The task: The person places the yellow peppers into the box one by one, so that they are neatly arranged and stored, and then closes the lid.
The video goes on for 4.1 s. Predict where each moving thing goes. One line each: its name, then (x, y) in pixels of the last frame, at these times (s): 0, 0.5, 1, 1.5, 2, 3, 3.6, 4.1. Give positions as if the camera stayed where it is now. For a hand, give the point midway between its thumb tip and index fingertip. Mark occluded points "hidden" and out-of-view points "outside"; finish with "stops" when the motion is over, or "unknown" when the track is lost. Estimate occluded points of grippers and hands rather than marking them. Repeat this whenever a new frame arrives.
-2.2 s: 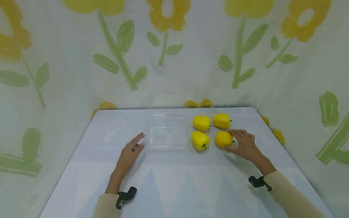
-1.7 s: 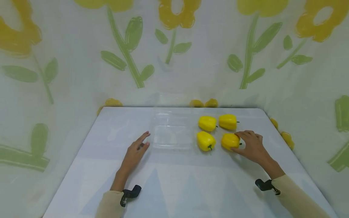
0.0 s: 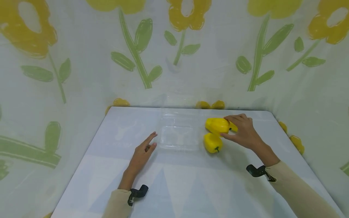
yellow bell pepper: (220, 127) (209, 124) (200, 121) (194, 121) (191, 121) (186, 123) (180, 124) (175, 125)
right hand: (222, 128) (211, 125) (202, 122) (195, 121) (192, 122) (187, 123) (181, 125) (176, 125)

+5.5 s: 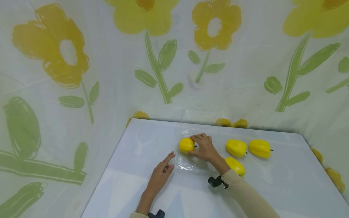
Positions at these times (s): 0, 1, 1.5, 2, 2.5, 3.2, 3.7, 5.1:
yellow bell pepper: (235, 166) (235, 166) (235, 166) (235, 166) (235, 166) (236, 168) (239, 167) (229, 151)
right hand: (187, 146) (190, 145) (207, 147) (219, 154) (229, 162) (234, 169) (238, 168) (231, 152)

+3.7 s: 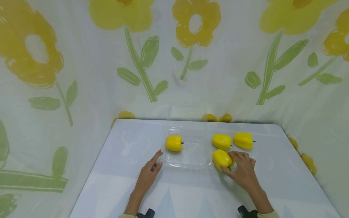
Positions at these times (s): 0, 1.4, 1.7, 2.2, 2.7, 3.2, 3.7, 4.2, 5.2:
yellow bell pepper: (222, 160) (213, 145) (208, 143) (201, 140) (196, 142) stops
right hand: (224, 162) (216, 146) (211, 144) (203, 141) (198, 143) (196, 144) (195, 145) (195, 145) (198, 142)

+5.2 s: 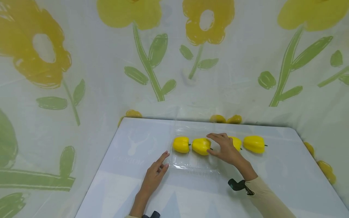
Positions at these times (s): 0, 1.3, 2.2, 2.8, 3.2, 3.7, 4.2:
right hand: (206, 145) (232, 144) (245, 144) (252, 143) (256, 144) stops

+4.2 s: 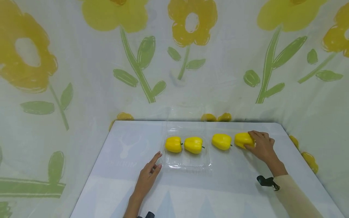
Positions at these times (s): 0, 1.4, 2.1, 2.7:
yellow bell pepper: (244, 140) (240, 142) (231, 145) (225, 150)
right hand: (247, 140) (243, 140) (234, 142) (226, 144)

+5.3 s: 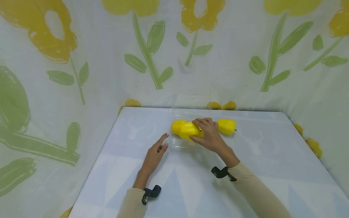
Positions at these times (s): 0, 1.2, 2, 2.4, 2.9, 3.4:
yellow bell pepper: (189, 131) (183, 135) (181, 137) stops
right hand: (190, 131) (183, 134) (181, 136) (182, 136) (181, 137) (188, 133)

